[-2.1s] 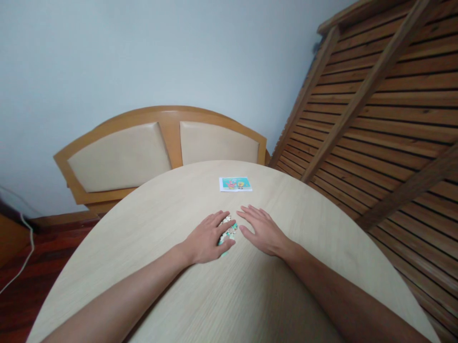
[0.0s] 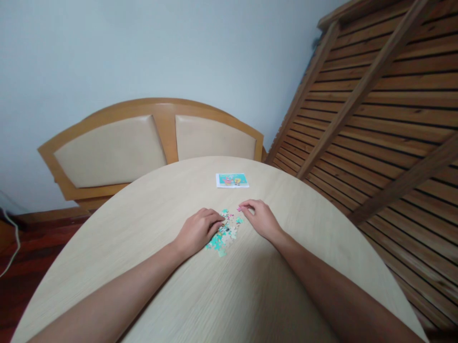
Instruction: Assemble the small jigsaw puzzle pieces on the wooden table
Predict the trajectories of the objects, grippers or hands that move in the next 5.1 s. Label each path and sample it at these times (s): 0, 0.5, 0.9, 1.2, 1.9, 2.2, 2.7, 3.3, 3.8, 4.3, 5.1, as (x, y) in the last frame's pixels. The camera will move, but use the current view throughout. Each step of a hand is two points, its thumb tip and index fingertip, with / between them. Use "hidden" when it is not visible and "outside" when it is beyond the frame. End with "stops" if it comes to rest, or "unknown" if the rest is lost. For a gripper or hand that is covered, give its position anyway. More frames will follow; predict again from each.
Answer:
left hand: (223, 224)/(226, 222) (223, 225)/(227, 224) (223, 228)/(227, 230) (223, 229)/(227, 231) (208, 216)/(213, 217) (215, 221)/(219, 220) (215, 224)/(219, 224) (209, 215)/(211, 216) (202, 210)/(205, 212) (211, 217)/(215, 217) (215, 226)/(222, 225)
right hand: (241, 207)/(239, 208) (237, 216)/(234, 213) (236, 221)/(233, 217) (238, 219)/(237, 216) (234, 222)/(232, 219) (233, 225)/(225, 215) (232, 227)/(225, 215) (230, 230)/(223, 218) (231, 230)/(224, 217) (231, 228)/(225, 219) (232, 227)/(229, 212)

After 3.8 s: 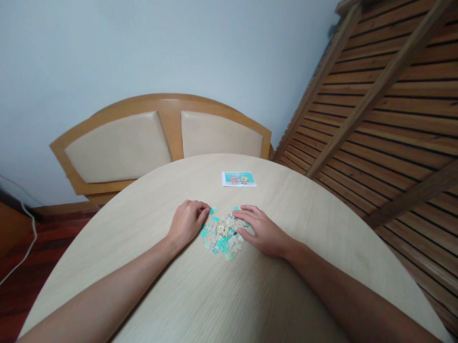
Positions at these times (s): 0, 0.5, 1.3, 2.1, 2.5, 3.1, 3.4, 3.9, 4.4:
left hand: (207, 209)/(210, 211) (217, 217)/(220, 216) (221, 226)/(228, 225) (220, 223)/(223, 226) (217, 222)/(219, 224) (215, 216)/(217, 218) (217, 217)/(221, 216) (218, 218)/(223, 216) (217, 219)/(224, 219)
right hand: (237, 230)/(229, 216) (238, 228)/(231, 219) (238, 227)/(235, 211) (251, 219)/(248, 214) (249, 218)/(248, 218) (248, 219)/(245, 220) (243, 226)/(242, 221) (242, 221)/(241, 222) (255, 210)/(251, 210)

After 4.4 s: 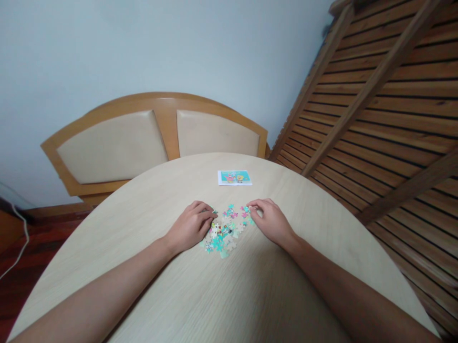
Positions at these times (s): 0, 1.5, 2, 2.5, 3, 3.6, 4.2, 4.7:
left hand: (213, 218)/(220, 218) (220, 229)/(224, 224) (219, 231)/(224, 224) (217, 231)/(222, 224) (217, 225)/(220, 224) (205, 208)/(206, 206) (195, 215)/(198, 215) (203, 227)/(206, 222)
right hand: (251, 208)/(246, 208) (237, 230)/(236, 226) (238, 230)/(241, 230) (237, 230)/(240, 230) (237, 225)/(240, 227) (240, 216)/(242, 219) (239, 228)/(240, 224) (241, 234)/(241, 236)

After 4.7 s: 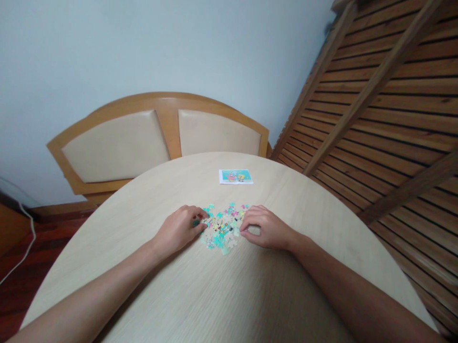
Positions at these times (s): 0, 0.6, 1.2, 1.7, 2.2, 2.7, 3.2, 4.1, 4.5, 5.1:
left hand: (205, 224)/(208, 220) (201, 225)/(209, 223) (205, 231)/(212, 229) (222, 262)/(230, 267) (210, 241)/(214, 235) (207, 240)/(212, 239) (209, 253)/(209, 263) (208, 224)/(213, 223) (207, 221)/(211, 222) (205, 213)/(207, 212)
right hand: (242, 231)/(242, 234) (233, 247)/(232, 241) (236, 244)/(237, 247) (236, 242)/(237, 246) (236, 238)/(233, 241) (230, 242)/(228, 238) (228, 243)/(230, 244) (233, 233)/(225, 223) (234, 240)/(228, 229) (233, 231)/(238, 231)

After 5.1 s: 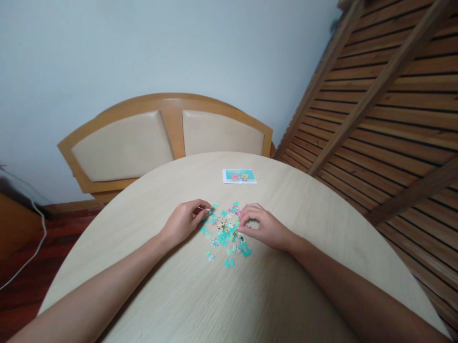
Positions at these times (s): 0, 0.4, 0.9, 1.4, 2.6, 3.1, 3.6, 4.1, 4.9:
left hand: (209, 211)/(211, 211) (205, 211)/(207, 212) (220, 226)/(227, 225) (219, 227)/(226, 228) (220, 221)/(222, 220) (216, 227)/(219, 229) (216, 229)/(218, 231) (217, 229)/(219, 228) (215, 229)/(219, 227)
right hand: (237, 230)/(242, 230) (245, 219)/(247, 221) (245, 222)/(242, 220) (237, 230)/(234, 227) (235, 228)/(226, 219) (237, 231)/(229, 224) (237, 231)/(230, 223) (238, 231)/(231, 226) (237, 240)/(226, 231)

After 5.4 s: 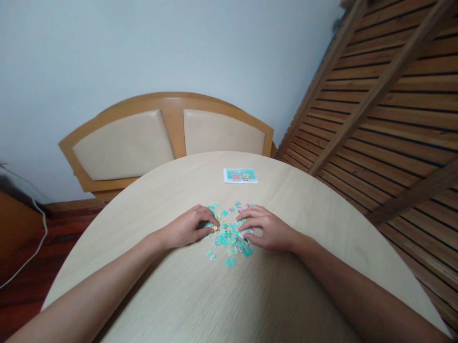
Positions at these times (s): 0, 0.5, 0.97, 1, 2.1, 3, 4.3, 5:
pile of small jigsaw puzzle pieces: (229, 234) (230, 234) (232, 233) (232, 233) (232, 233) (229, 237) (225, 225) (228, 213)
left hand: (216, 230)/(219, 229) (216, 232)/(220, 228) (217, 233)/(220, 230) (217, 233)/(221, 230) (219, 232)/(222, 228) (221, 240)/(224, 212) (223, 225)/(219, 203) (230, 227)/(224, 199)
right hand: (245, 235)/(239, 233) (246, 221)/(248, 223) (261, 205)/(260, 207) (261, 206)/(260, 207) (254, 210)/(249, 204) (230, 268)/(226, 222) (216, 248)/(228, 211) (231, 222)/(232, 198)

